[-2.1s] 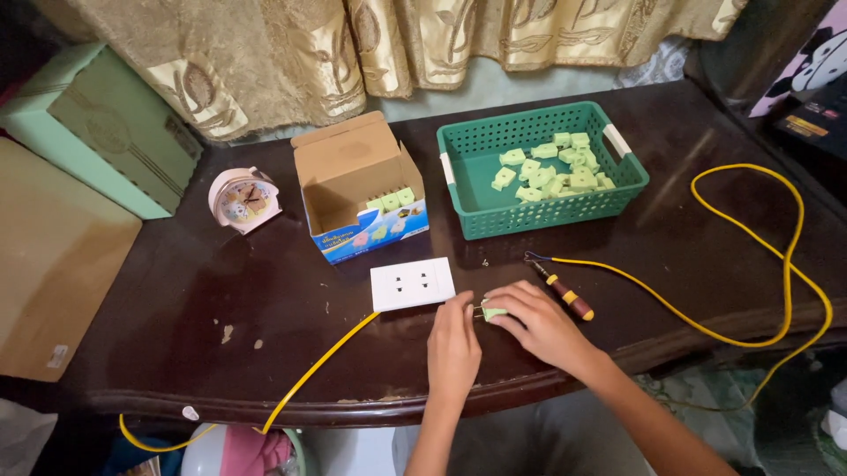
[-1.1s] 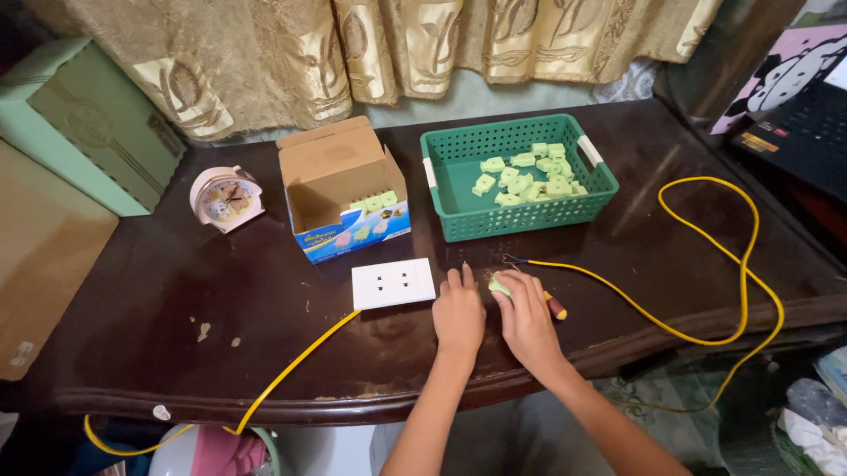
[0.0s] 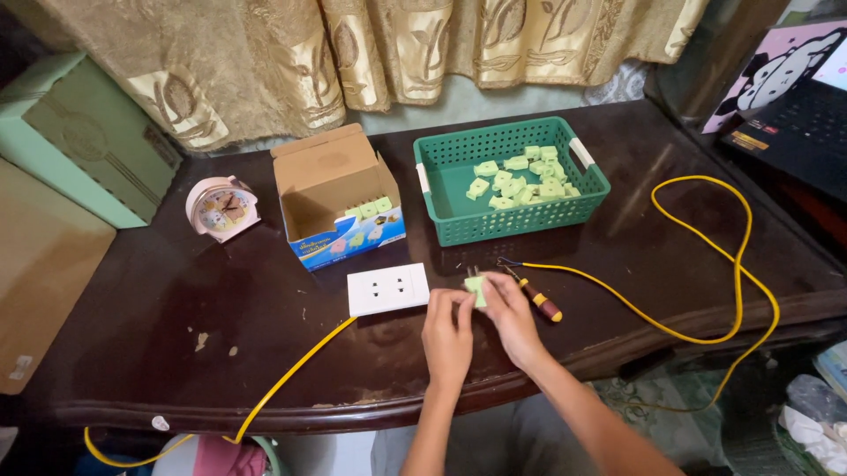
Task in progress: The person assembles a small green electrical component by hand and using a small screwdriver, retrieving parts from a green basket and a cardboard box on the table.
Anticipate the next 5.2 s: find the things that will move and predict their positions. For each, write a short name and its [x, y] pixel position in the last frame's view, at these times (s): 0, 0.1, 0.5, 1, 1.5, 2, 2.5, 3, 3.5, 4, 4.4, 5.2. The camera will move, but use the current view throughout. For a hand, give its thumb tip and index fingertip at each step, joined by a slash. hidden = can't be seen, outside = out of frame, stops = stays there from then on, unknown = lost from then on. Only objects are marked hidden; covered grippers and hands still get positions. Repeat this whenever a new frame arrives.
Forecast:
light green plug: [476, 290] [467, 291] [462, 294] [458, 277] [437, 283] [433, 283] [437, 288] [442, 287] stops
red and yellow screwdriver: [536, 297] [536, 297] [536, 297] [536, 297] [536, 297] [536, 297] [536, 297] [536, 297] [529, 283] [480, 308] [478, 303] [470, 297]
left hand: [472, 296]/[467, 305] [468, 295]/[463, 303] [457, 294]/[450, 291] [453, 286]/[459, 277] [429, 292]/[437, 284] [425, 289]/[432, 284] [427, 290]/[436, 288] [433, 292]/[441, 285] [430, 297]/[439, 286] [433, 299]/[438, 286] [437, 300]/[440, 288] [441, 302]/[441, 288]
right hand: [484, 282]/[479, 273] [478, 285]/[469, 279] [471, 281]/[462, 285] [469, 289]/[460, 276] [467, 269]/[476, 265] [463, 263]/[470, 263] [439, 285]/[439, 284] [444, 286]/[457, 263] [510, 283]/[527, 263] [469, 319]/[476, 299] [467, 309]/[473, 303] [471, 295]/[479, 303]

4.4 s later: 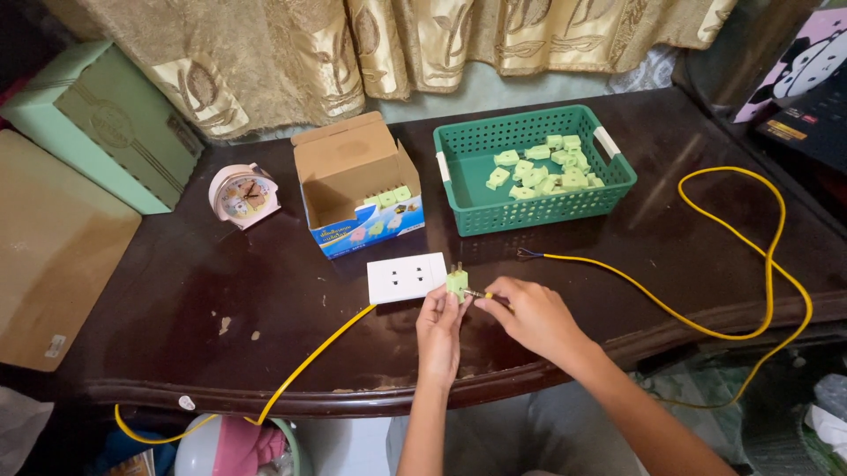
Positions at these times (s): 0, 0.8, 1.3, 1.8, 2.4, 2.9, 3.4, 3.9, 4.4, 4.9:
red and yellow screwdriver: [498, 299] [491, 293] [494, 298] [492, 297] [489, 296] [499, 306] [495, 303] [488, 303] [499, 312] [499, 328]
right hand: [483, 304]/[489, 297] [487, 290]/[495, 297] [486, 306]/[497, 296] [475, 302]/[483, 279] [488, 296]/[497, 298] [485, 321]/[499, 299] [491, 290]/[499, 303] [481, 307]/[494, 305] [482, 321]/[495, 310] [483, 298]/[482, 331]

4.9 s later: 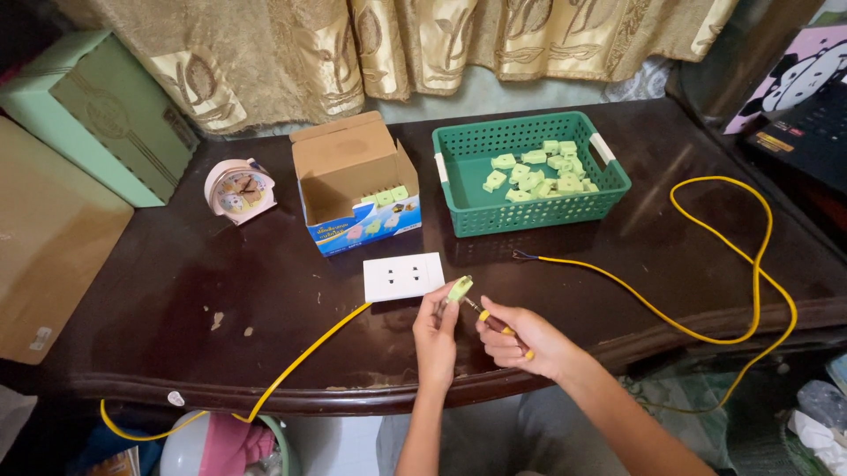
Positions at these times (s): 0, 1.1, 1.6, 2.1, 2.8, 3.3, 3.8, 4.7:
light green plug: [459, 288] [454, 290] [455, 294] [454, 293] [446, 295] [479, 304] [490, 327] hidden
red and yellow screwdriver: [499, 327] [482, 333] [474, 323] [479, 334] [489, 324] [503, 291] [507, 304] [528, 295]
left hand: [454, 301]/[454, 282] [445, 303]/[447, 285] [445, 305]/[450, 291] [444, 306]/[449, 292] [437, 301]/[435, 283] [484, 318]/[475, 291] [503, 338]/[488, 309] [350, 212]/[350, 206]
right hand: [482, 299]/[480, 331] [460, 319]/[467, 326] [469, 319]/[468, 341] [474, 310]/[464, 335] [468, 322]/[480, 339] [484, 293]/[495, 307] [486, 308]/[498, 315] [510, 291]/[511, 305]

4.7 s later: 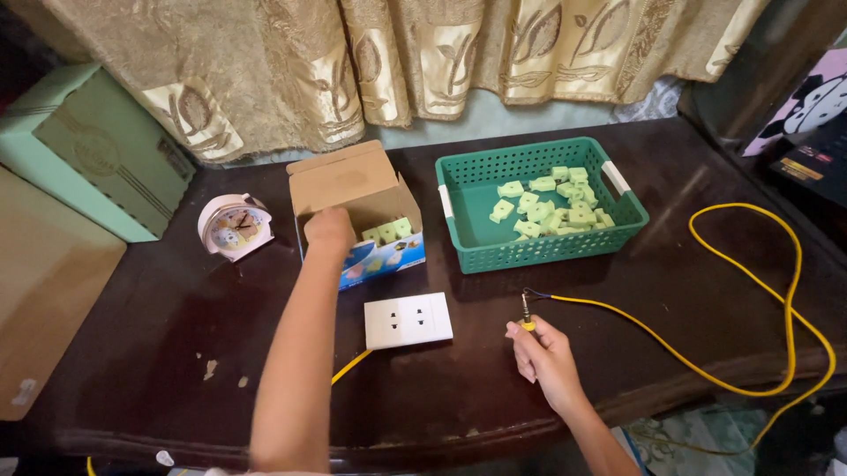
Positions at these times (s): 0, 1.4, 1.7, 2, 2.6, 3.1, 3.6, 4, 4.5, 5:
red and yellow screwdriver: [531, 331] [527, 336] [527, 335] [525, 335] [532, 335] [536, 321] [521, 319] [510, 311] [493, 314] [492, 316]
light green plug: [502, 210] [502, 210] [508, 197] [515, 183] [494, 352] [489, 340] stops
left hand: [342, 237]/[342, 230] [494, 207]/[511, 195] [493, 214]/[504, 209] [520, 195]/[505, 164] [491, 365]/[486, 339] [493, 352]/[480, 333] [492, 351]/[480, 327] [491, 353]/[479, 330] stops
right hand: [511, 326]/[513, 341] [508, 331]/[522, 348] [507, 331]/[523, 346] [504, 331]/[524, 352] [525, 344]/[524, 312] [537, 320]/[545, 300] [537, 307]/[530, 298] [518, 298]/[515, 286] [506, 304]/[486, 275] [489, 306]/[490, 296]

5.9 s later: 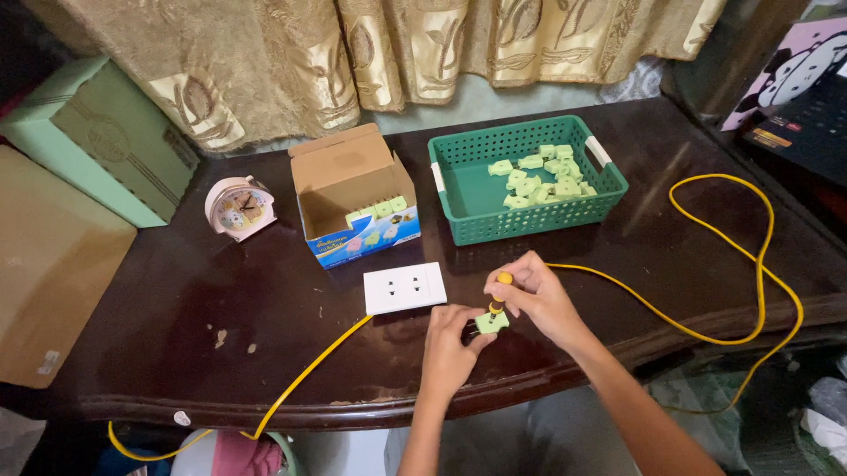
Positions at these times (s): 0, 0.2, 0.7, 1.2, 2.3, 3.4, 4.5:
red and yellow screwdriver: [500, 294] [494, 296] [488, 296] [490, 300] [489, 299] [511, 341] hidden
light green plug: [491, 321] [489, 320] [486, 324] [482, 320] [480, 320] [477, 317] [473, 317]
left hand: [494, 337]/[484, 314] [492, 333]/[481, 311] [486, 333]/[481, 311] [478, 330]/[475, 313] [480, 332]/[476, 313] [470, 329]/[477, 311] [457, 336]/[473, 309]
right hand: [492, 286]/[507, 280] [496, 290]/[491, 282] [495, 279]/[480, 272] [492, 296]/[482, 292] [490, 296]/[484, 289] [498, 324]/[495, 347] [501, 329]/[491, 324]

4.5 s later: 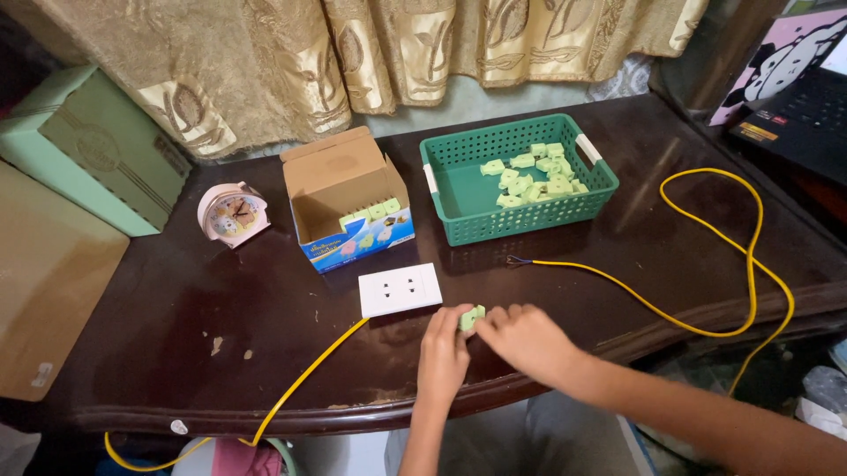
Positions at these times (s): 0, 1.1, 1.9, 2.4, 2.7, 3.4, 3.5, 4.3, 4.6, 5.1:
left hand: [455, 336]/[471, 309] [473, 327]/[469, 305] [480, 328]/[469, 305] [477, 327]/[471, 305] [480, 327]/[471, 305] [481, 328]/[471, 306] stops
right hand: [500, 329]/[489, 324] [475, 281]/[466, 272] [484, 269]/[462, 263] [477, 275]/[461, 273] [476, 281]/[480, 273] [482, 287]/[488, 284] [494, 275]/[474, 271] [484, 284]/[485, 266] [494, 269]/[472, 259] [498, 269]/[476, 264]

